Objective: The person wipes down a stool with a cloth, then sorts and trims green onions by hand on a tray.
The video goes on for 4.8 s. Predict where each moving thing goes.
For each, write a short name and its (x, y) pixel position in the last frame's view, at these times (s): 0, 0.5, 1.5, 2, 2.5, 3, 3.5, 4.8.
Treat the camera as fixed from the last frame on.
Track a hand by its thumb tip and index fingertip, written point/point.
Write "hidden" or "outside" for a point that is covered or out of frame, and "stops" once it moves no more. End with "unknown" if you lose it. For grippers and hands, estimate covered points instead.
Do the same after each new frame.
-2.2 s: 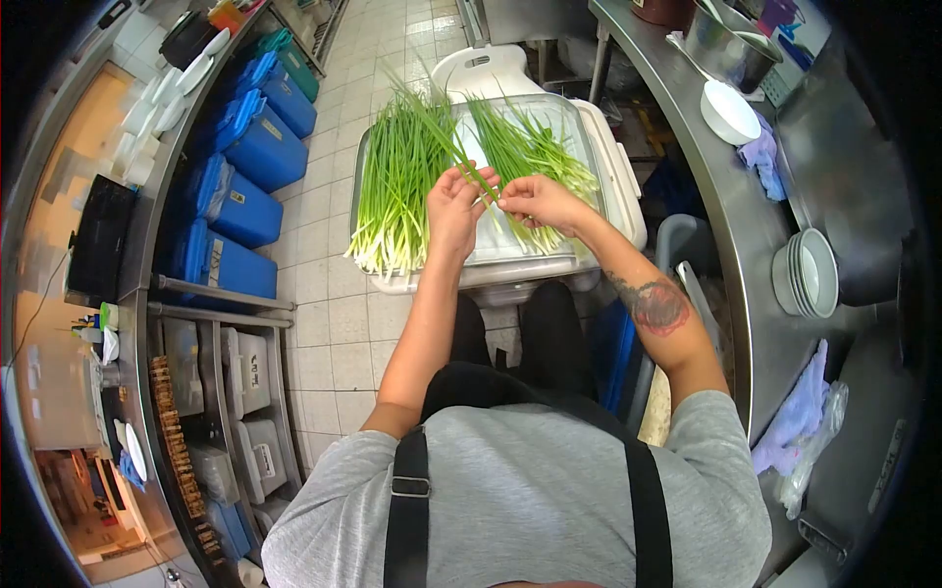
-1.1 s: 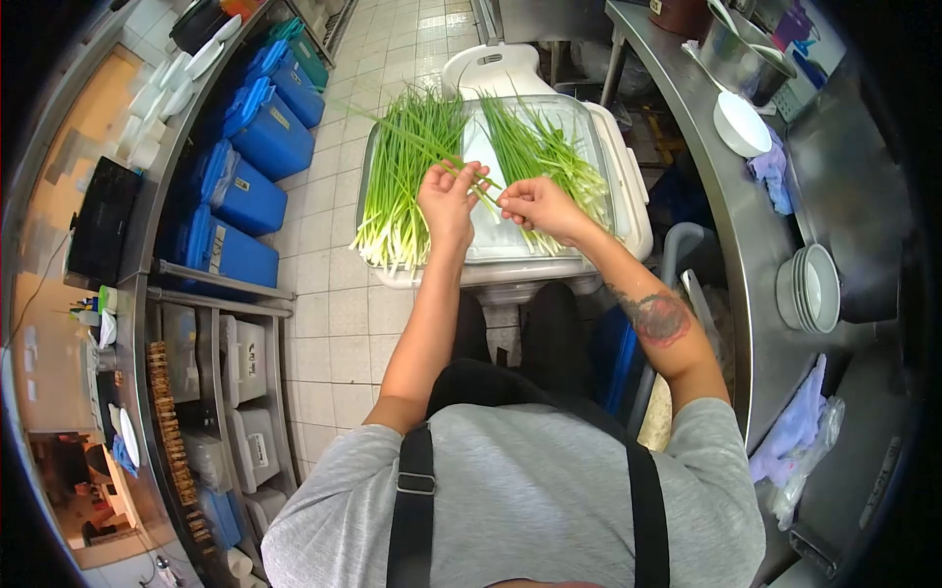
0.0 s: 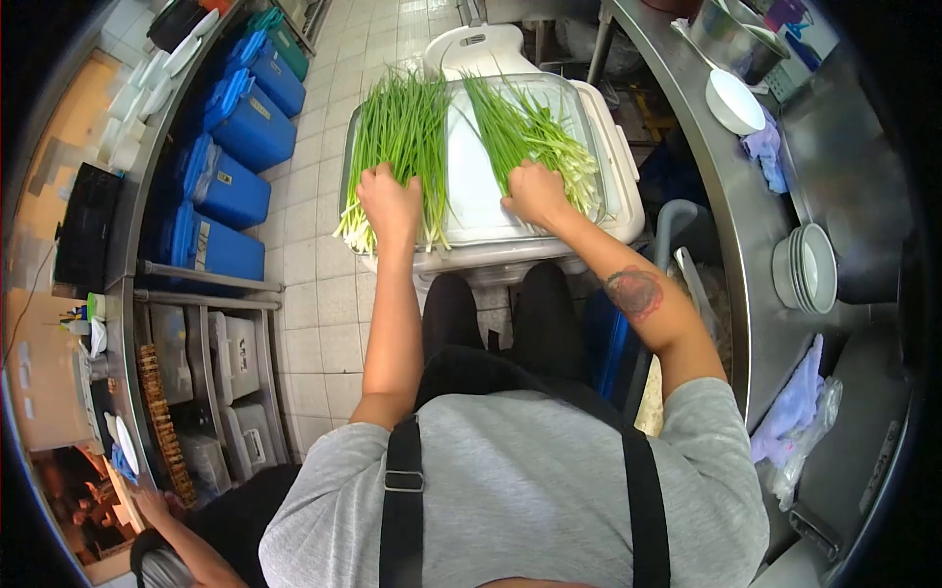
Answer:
green onion stalk: hidden (464, 134) (400, 146) (386, 145) (453, 149) (460, 134) (395, 144) hidden
left hand: (411, 178)/(388, 166) (469, 157)/(471, 149) (419, 139)/(417, 137) (422, 147)/(417, 143) (473, 151)/(471, 149) (472, 143)/(478, 141) (409, 151)/(404, 145) (465, 171)/(450, 156)
right hand: (509, 200)/(522, 190) (497, 178)/(495, 172) (507, 147)/(508, 153) (500, 166)/(505, 165) (494, 176)/(500, 173) (496, 174)/(501, 178) (549, 134)/(553, 131) (496, 180)/(492, 177)

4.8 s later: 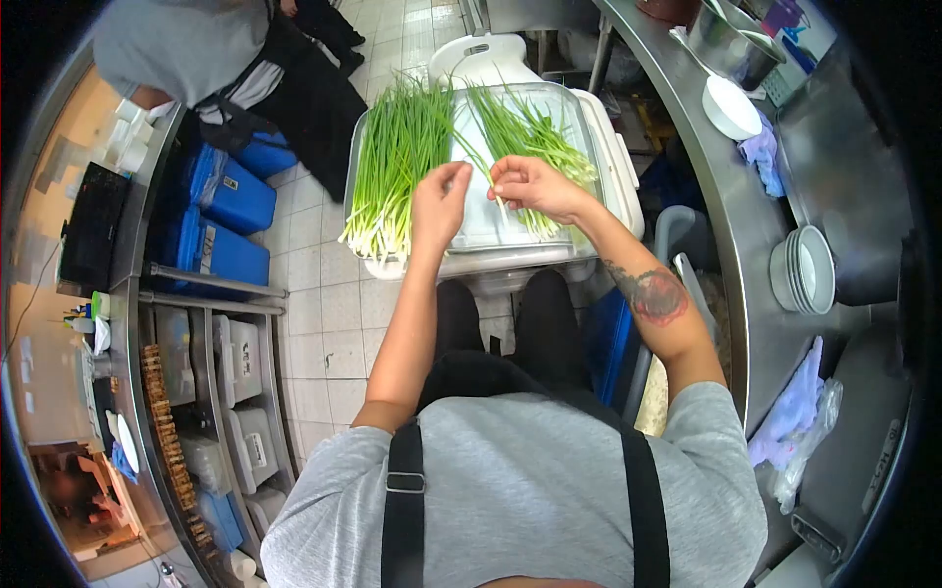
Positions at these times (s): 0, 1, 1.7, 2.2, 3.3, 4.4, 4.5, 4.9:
green onion stalk: (475, 159) (453, 170) (427, 151) hidden hidden hidden hidden hidden
green onion stalk: hidden hidden hidden hidden (480, 150) (391, 160) (434, 167) (465, 164)
left hand: (467, 179)/(453, 164) (464, 167)/(474, 166) (432, 151)/(438, 160) (455, 197)/(422, 159) (484, 176)/(501, 175) (422, 167)/(421, 157) (451, 165)/(456, 160) (480, 151)/(488, 149)
right hand: (497, 188)/(494, 184) (500, 208)/(502, 209) (563, 122)/(564, 121) (534, 197)/(540, 189) (505, 181)/(500, 175) (522, 164)/(515, 167) (521, 173)/(515, 175) (521, 196)/(512, 202)

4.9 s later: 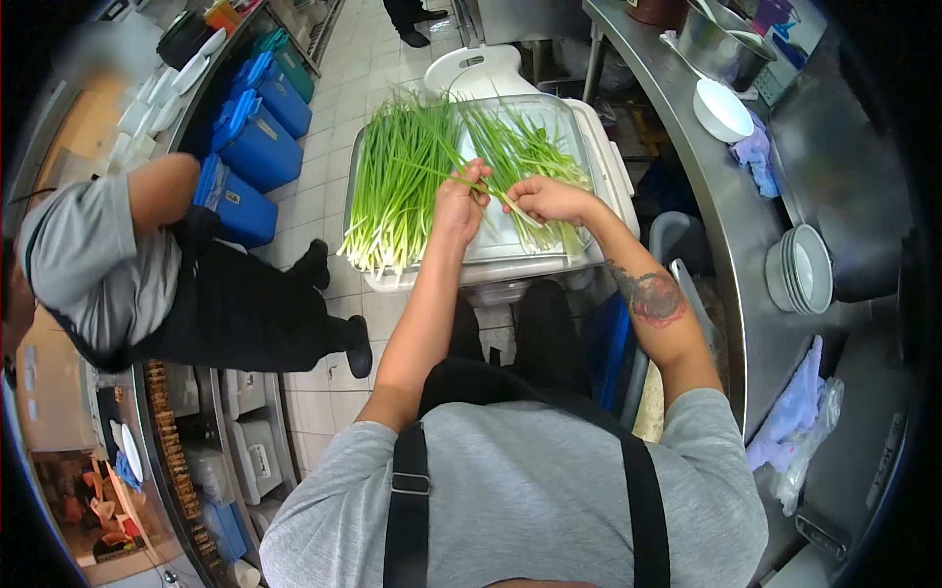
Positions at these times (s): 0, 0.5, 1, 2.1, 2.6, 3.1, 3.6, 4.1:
green onion stalk: (459, 178) (459, 159) (425, 166) (491, 244) (414, 204) hidden hidden hidden
green onion stalk: hidden hidden hidden hidden hidden hidden (525, 168) (499, 173)
thin green onion leaf: hidden hidden hidden (579, 116) (563, 129) (569, 123) stops
left hand: (474, 165)/(482, 162) (474, 164)/(478, 154) (440, 164)/(445, 160) (502, 260)/(510, 259) (428, 228)/(422, 218) (434, 224)/(434, 201) (444, 236)/(447, 223) (490, 173)/(498, 171)
right hand: (514, 208)/(506, 213) (499, 183)/(493, 196) (547, 132)/(543, 135) (553, 131)/(554, 126) (545, 170)/(550, 156) (528, 207)/(535, 198) (536, 180)/(542, 184) (513, 185)/(513, 190)

